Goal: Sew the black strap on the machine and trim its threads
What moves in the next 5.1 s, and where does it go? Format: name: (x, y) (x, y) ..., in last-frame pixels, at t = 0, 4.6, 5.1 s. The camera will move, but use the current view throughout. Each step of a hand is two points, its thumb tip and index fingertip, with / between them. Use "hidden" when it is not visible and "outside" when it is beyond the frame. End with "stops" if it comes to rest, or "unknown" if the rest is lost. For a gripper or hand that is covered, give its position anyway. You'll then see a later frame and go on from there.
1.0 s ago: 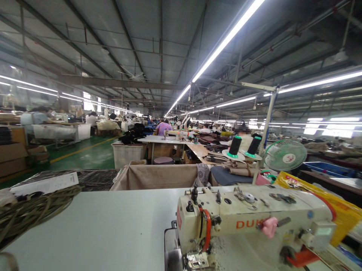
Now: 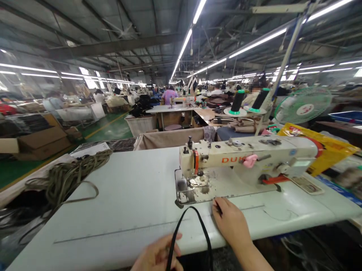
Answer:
pink thread snips: (218, 209) (196, 200) (188, 191)
right hand: (217, 204)/(215, 206) (197, 202)/(198, 202) (188, 195)/(191, 195)

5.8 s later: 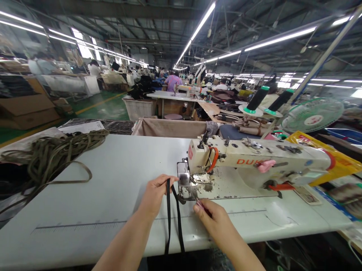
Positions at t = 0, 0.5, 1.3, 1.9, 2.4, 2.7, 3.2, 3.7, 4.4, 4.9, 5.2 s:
black strap: (169, 212) (170, 214) (170, 219) (168, 221) (164, 218) (164, 217) (164, 218) (165, 219) (165, 220) (164, 218) (167, 219)
pink thread snips: (201, 205) (189, 207) (186, 210) (196, 214) (193, 201) (190, 200) (189, 203) (195, 206) (186, 206) (210, 200) (252, 185)
left hand: (175, 178)/(177, 179) (178, 182)/(181, 183) (182, 189)/(185, 192) (182, 192)/(185, 195) (176, 188)/(179, 191) (175, 188)/(178, 192) (175, 189)/(178, 192) (177, 191)/(180, 195) (175, 191)/(180, 194) (177, 190)/(180, 193) (181, 195)/(183, 197)
right hand: (194, 204)/(200, 215) (193, 204)/(191, 218) (187, 214)/(186, 217) (183, 216)/(187, 219) (192, 208)/(191, 206) (190, 205)/(190, 199) (188, 208)/(189, 202) (193, 208)/(191, 203) (184, 208)/(184, 211) (214, 200)/(209, 204) (250, 187)/(245, 182)

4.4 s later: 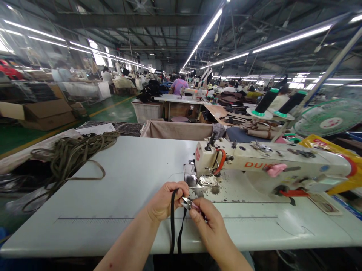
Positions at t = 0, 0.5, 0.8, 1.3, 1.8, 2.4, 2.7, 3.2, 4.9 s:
black strap: (173, 218) (172, 216) (175, 218) (176, 218) (182, 224) (186, 220) (184, 219) (184, 220) (187, 216)
pink thread snips: (193, 206) (218, 202) (261, 189) (264, 176) stops
left hand: (183, 191)/(187, 195) (185, 190)/(187, 193) (189, 195)/(190, 198) (191, 195)/(188, 201) (196, 199)/(192, 204) (192, 190)/(190, 175) (180, 178)/(176, 166) (184, 183)/(183, 172) (190, 172)/(194, 166)
right hand: (191, 208)/(191, 212) (221, 202)/(216, 206) (259, 191)/(253, 186) (239, 199)/(236, 195) (193, 234)/(185, 223) (209, 229)/(200, 223) (206, 225)/(198, 219) (207, 223)/(198, 216) (205, 208)/(196, 197)

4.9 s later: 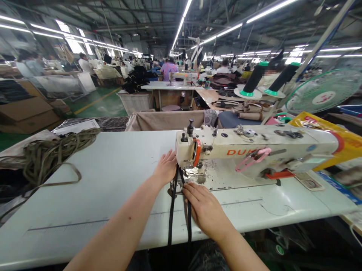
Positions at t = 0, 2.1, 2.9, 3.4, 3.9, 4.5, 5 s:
black strap: (172, 208) (177, 207) (178, 206) (174, 198) (165, 197) (154, 195) (141, 190)
right hand: (189, 200)/(180, 189) (186, 189)/(181, 181) (186, 192)/(182, 184) stops

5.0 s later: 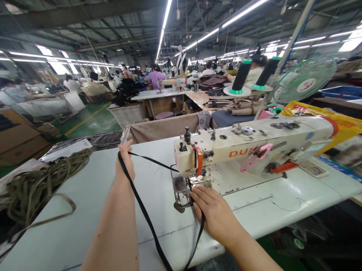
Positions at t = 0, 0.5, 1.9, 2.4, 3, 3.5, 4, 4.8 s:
black strap: (144, 211) (127, 210) (173, 232) (173, 232) (173, 232) (176, 245) (179, 247) (180, 244)
pink thread snips: (249, 162) (249, 162) (249, 162) (248, 164) (230, 217) outside outside outside
left hand: (119, 145)/(132, 140) (93, 152)/(111, 143) outside/(169, 230) outside/(171, 249) outside outside outside outside
right hand: (195, 202)/(188, 193) (195, 203)/(188, 194) (247, 192)/(249, 181) (250, 161)/(249, 161) (224, 215)/(225, 218) outside outside outside

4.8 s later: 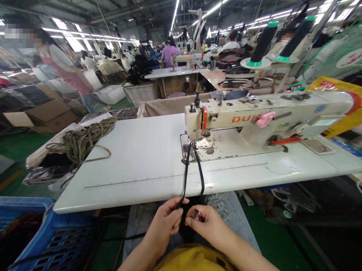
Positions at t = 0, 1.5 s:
pink thread snips: (198, 216) (192, 200)
left hand: (185, 207)/(186, 201) (187, 208)/(185, 219)
right hand: (186, 219)/(189, 224) (189, 202)/(191, 208)

